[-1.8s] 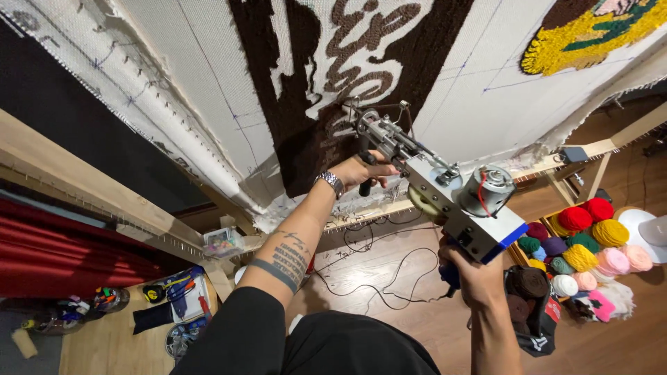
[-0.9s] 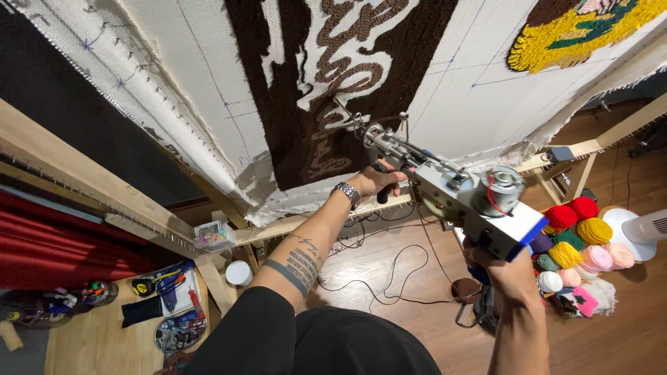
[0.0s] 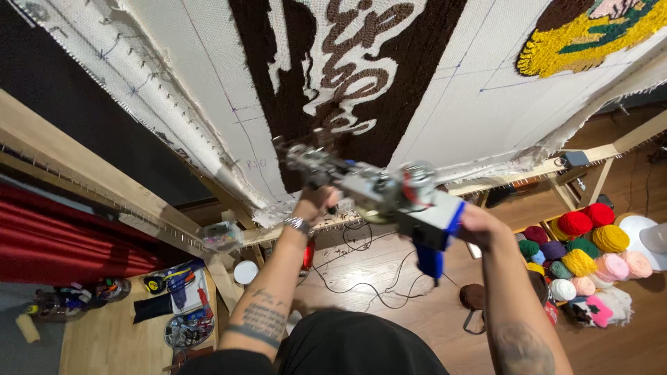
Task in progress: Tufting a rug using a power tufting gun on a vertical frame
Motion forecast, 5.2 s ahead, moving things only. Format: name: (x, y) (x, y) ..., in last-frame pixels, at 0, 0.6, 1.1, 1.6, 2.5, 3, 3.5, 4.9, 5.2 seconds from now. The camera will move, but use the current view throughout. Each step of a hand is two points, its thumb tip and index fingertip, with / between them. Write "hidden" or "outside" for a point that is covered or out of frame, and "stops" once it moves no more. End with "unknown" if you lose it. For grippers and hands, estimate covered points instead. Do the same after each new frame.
silver and blue tufting gun: (380, 194) (284, 205) (293, 201) (294, 203) (292, 209) (296, 211) (284, 208) (329, 200) (365, 178)
left hand: (335, 188)/(337, 197) (254, 209)/(255, 224) (260, 211)/(255, 210) (257, 208)/(254, 210) (253, 212)/(251, 214) (259, 215)/(262, 218) (250, 202)/(249, 204) (288, 197)/(291, 199) (321, 179)/(318, 193)
right hand: (447, 226)/(426, 202) (329, 110)/(332, 113) (322, 130)/(322, 132) (317, 137)/(318, 139) (313, 125)/(314, 124) (306, 126)/(311, 123) (318, 137)/(318, 137) (371, 196)/(369, 185) (426, 240)/(412, 220)

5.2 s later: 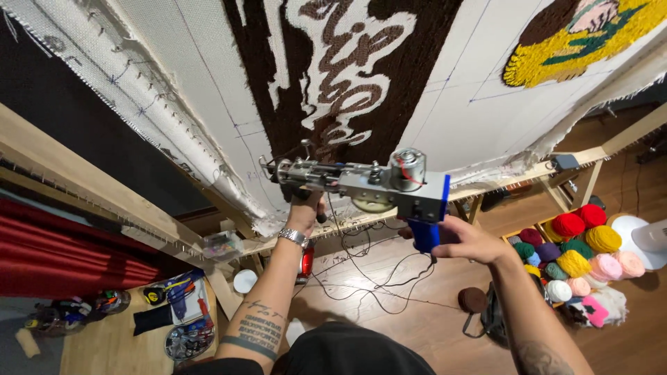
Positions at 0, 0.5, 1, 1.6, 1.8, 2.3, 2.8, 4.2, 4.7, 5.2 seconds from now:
silver and blue tufting gun: (367, 187) (451, 179) (473, 190) (441, 196) (437, 196) (441, 195) (448, 187) (380, 155) (363, 158) (350, 168)
brown yarn strand: (342, 237) (384, 227) (391, 247) (352, 246) (355, 241) (352, 238) (362, 236) (452, 278) (473, 236) (511, 159)
left hand: (323, 189)/(321, 202) (387, 181)/(384, 181) (403, 196)/(404, 195) (376, 203)/(378, 197) (372, 201)/(378, 196) (369, 206)/(372, 202) (385, 203)/(384, 199) (342, 161)/(335, 160) (331, 163)/(318, 167) (313, 173)/(306, 177)
right hand: (427, 247)/(413, 228) (467, 222)/(471, 225) (490, 234)/(498, 241) (442, 248)/(447, 254) (437, 247)/(444, 256) (435, 245)/(442, 255) (453, 238)/(463, 247) (508, 345)/(516, 349) unknown

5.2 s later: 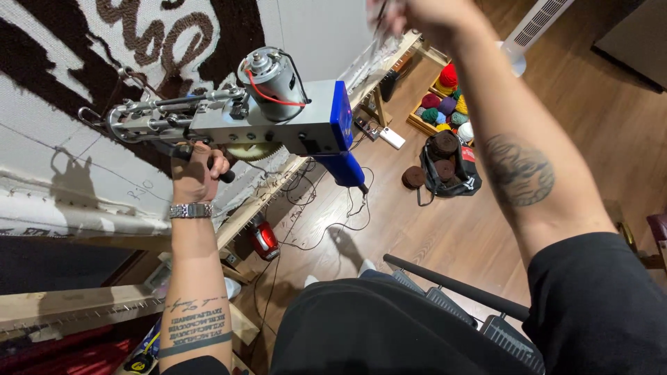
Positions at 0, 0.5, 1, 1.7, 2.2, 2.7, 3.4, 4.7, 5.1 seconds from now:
silver and blue tufting gun: (240, 123) (264, 113) (307, 106) (294, 95) (286, 89) (255, 83) (242, 86) (316, 78) (322, 73)
brown yarn strand: (377, 26) hidden hidden (271, 161) (271, 160) (256, 149) (258, 148) (268, 147) (277, 156)
left hand: (205, 150)/(201, 159) (225, 134)/(218, 140) (250, 131)/(253, 133) (238, 108)/(236, 102) (233, 104)/(231, 100) (206, 88)/(205, 94) (188, 82)/(186, 85) (252, 83)/(257, 87) (261, 92)/(264, 89)
right hand: (379, 16)/(366, 25) (381, 151)/(345, 119) (341, 154)/(347, 152) (312, 145)/(323, 156) (310, 139)/(321, 147) (271, 123)/(288, 139) (253, 130)/(269, 138) (340, 138)/(349, 130) (357, 139)/(364, 131)

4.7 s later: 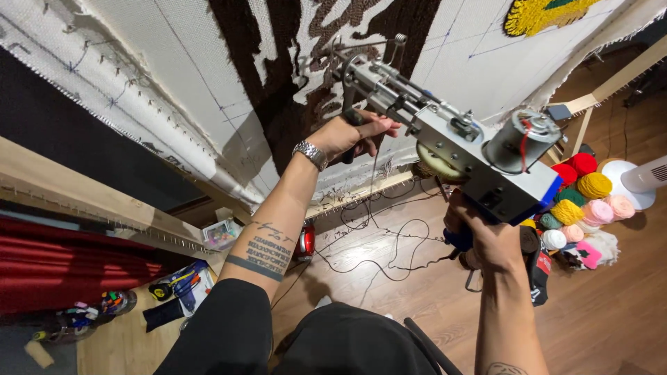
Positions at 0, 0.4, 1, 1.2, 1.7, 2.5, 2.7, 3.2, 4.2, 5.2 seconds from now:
silver and blue tufting gun: (448, 141) (456, 139) (443, 137) (439, 136) (434, 134) (417, 122) (394, 116) (384, 112) (403, 120) (485, 140)
brown yarn strand: (373, 179) (378, 190) (367, 192) (367, 190) (363, 187) (359, 178) (353, 169) (354, 153) (371, 163) (415, 184)
left hand: (391, 122)/(390, 125) (394, 133)/(395, 130) (384, 139)/(385, 138) (382, 139)/(381, 139) (382, 135)/(381, 137) (373, 118)/(373, 120) (357, 107)/(354, 106) (345, 97)/(343, 104) (359, 109)/(359, 101) (332, 71)/(314, 60)
right hand: (444, 202)/(454, 198) (459, 210)/(468, 204) (435, 196)/(444, 208) (433, 196)/(442, 208) (429, 189)/(437, 202) (411, 181)/(422, 183) (395, 173)/(405, 176) (382, 167)/(384, 172) (406, 179)/(408, 181) (484, 211)/(487, 203)

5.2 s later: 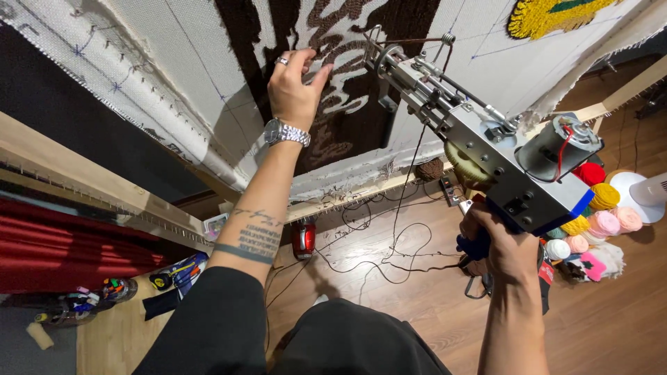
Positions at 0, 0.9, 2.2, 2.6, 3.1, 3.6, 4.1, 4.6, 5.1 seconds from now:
silver and blue tufting gun: (477, 138) (465, 139) (441, 142) (444, 139) (440, 142) (408, 188) (404, 218) (398, 249) (398, 228)
brown yarn strand: (406, 179) (397, 178) (378, 190) (378, 191) (378, 190) (366, 214) (368, 219) (405, 203) hidden
left hand: (331, 66)/(313, 55) (330, 89)/(326, 91) (387, 135)/(387, 133) (383, 150)/(385, 143) (380, 144)/(382, 148) (356, 165)/(356, 178) (357, 186)/(357, 175) (356, 200)/(355, 184) (356, 187)/(355, 184)
right hand: (474, 208)/(478, 200) (459, 202)/(464, 207) (435, 198)/(444, 205) (444, 198)/(448, 209) (444, 199)/(450, 210) (489, 187)/(447, 164) (369, 149)/(367, 133) (388, 175)/(385, 169) (433, 194)/(425, 187)

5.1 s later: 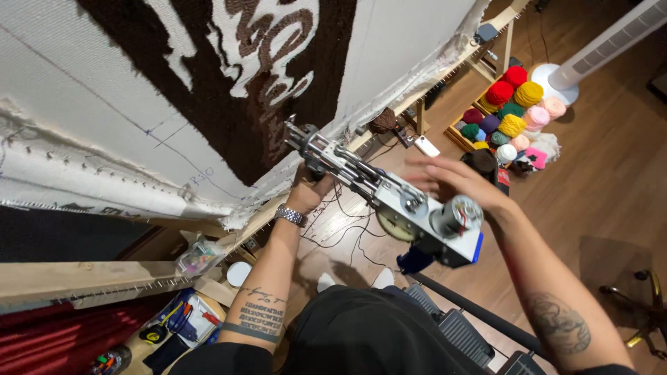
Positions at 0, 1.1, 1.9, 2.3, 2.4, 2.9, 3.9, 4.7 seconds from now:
silver and blue tufting gun: (394, 201) (396, 192) (416, 207) (373, 219) (358, 218) (331, 216) (371, 253) (383, 272)
brown yarn strand: hidden hidden (372, 194) (349, 194) (350, 184) (334, 242) stops
left hand: (337, 175)/(335, 173) (350, 167)/(347, 162) (381, 171)/(374, 167) (342, 211)/(329, 194) (325, 210)/(316, 200) (308, 222)/(295, 213) (341, 263)/(334, 264) (367, 295)/(352, 295)
right hand: (423, 160)/(410, 153) (434, 243)/(428, 226) (398, 168)/(377, 148) (361, 176)/(355, 176) (362, 171)/(356, 168) (379, 210)/(365, 202) (412, 251)/(405, 237) (421, 263)/(410, 249)

